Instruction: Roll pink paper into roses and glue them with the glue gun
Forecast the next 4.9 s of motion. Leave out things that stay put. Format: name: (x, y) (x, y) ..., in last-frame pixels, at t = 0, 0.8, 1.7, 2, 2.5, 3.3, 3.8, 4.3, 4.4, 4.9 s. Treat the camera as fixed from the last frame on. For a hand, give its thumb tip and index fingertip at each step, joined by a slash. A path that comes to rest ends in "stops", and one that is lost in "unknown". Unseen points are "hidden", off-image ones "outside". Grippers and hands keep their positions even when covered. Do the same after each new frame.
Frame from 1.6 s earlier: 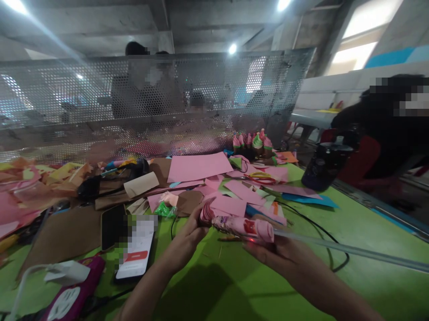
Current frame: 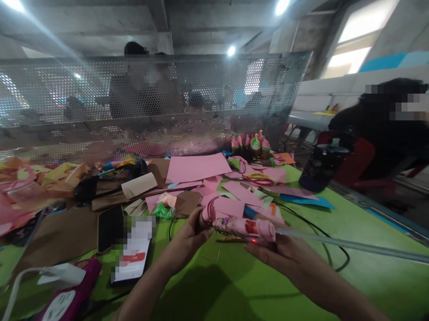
pink glue gun: (248, 228) (250, 230) (251, 231) (259, 227) (265, 226) (303, 234) (335, 241) stops
rolled pink paper rose: (209, 212) (209, 213) (210, 211) (208, 211) (208, 210) (214, 211) (225, 234) stops
left hand: (215, 231)/(214, 210) (215, 231)/(216, 209) (215, 232)/(216, 210) (214, 232)/(214, 207) (213, 231)/(213, 211) (215, 229)/(216, 213) (230, 254)/(229, 229) (233, 261)/(233, 236) (233, 261)/(232, 239) (234, 260)/(230, 234)
right hand: (244, 241)/(233, 230) (245, 244)/(233, 231) (247, 243)/(234, 231) (256, 241)/(242, 228) (262, 239)/(248, 229) unknown

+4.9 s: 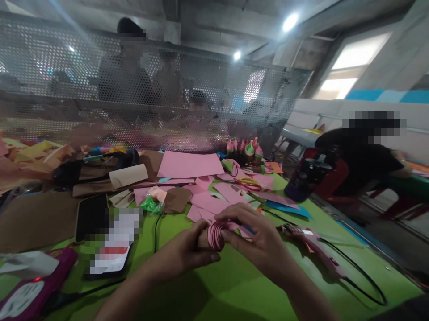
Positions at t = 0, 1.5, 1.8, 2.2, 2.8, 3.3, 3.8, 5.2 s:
rolled pink paper rose: (214, 236) (212, 233) (211, 226) (211, 225) (207, 215) stops
left hand: (221, 259)/(218, 233) (218, 254)/(217, 236) (217, 247)/(215, 231) (215, 246)/(212, 232) (215, 234)/(214, 215) (215, 234)/(215, 211) (212, 229)/(213, 206) (206, 224)/(208, 208)
right hand: (224, 228)/(217, 221) (220, 227)/(213, 217) (215, 230)/(208, 216) (217, 228)/(206, 215) (214, 222)/(211, 224) (216, 224)/(207, 226) (217, 225)/(206, 223) (215, 222)/(208, 227)

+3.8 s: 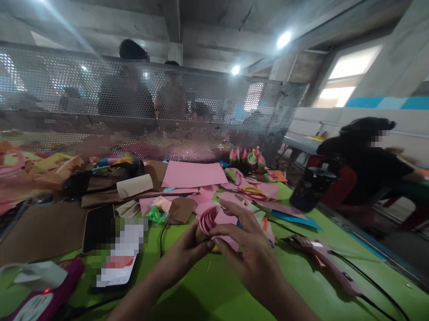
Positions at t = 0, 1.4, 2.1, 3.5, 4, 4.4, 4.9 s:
left hand: (217, 240)/(217, 217) (210, 235)/(212, 218) (211, 233)/(212, 221) (214, 242)/(214, 217) (210, 238)/(211, 222) (212, 237)/(210, 215) (211, 237)/(209, 212)

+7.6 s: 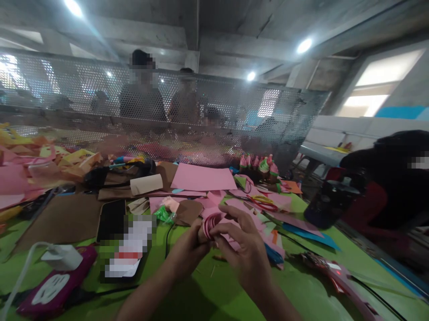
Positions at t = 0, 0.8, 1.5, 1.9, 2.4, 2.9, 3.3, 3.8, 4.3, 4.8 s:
left hand: (212, 242)/(214, 226) (209, 243)/(208, 231) (206, 242)/(208, 233) (205, 242)/(204, 235) (204, 242)/(204, 238) (206, 243)/(203, 238) (208, 240)/(203, 237) (207, 240)/(205, 234) (207, 242)/(205, 237) (215, 242)/(212, 233)

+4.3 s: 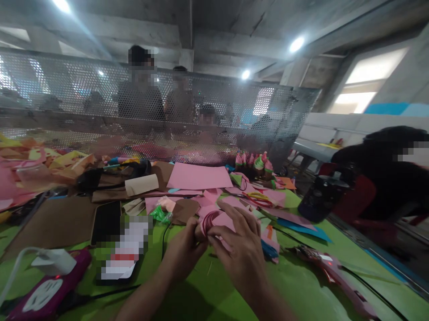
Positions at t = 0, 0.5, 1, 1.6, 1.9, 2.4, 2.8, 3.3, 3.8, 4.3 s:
left hand: (203, 240)/(202, 235) (211, 240)/(208, 231) (210, 240)/(205, 235) (211, 237)/(205, 238) (211, 237)/(205, 239) (210, 237)/(206, 237) (209, 234)/(206, 237) stops

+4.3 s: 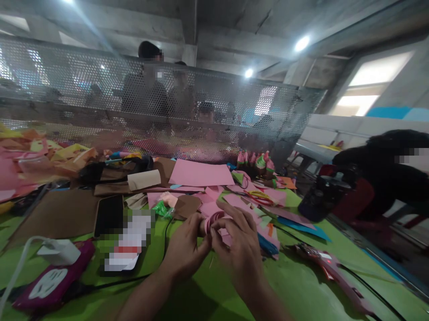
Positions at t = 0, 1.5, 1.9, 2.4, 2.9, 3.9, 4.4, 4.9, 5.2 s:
right hand: (217, 225)/(215, 231) (220, 224)/(212, 220) (219, 223)/(212, 220) (219, 226)/(213, 227) stops

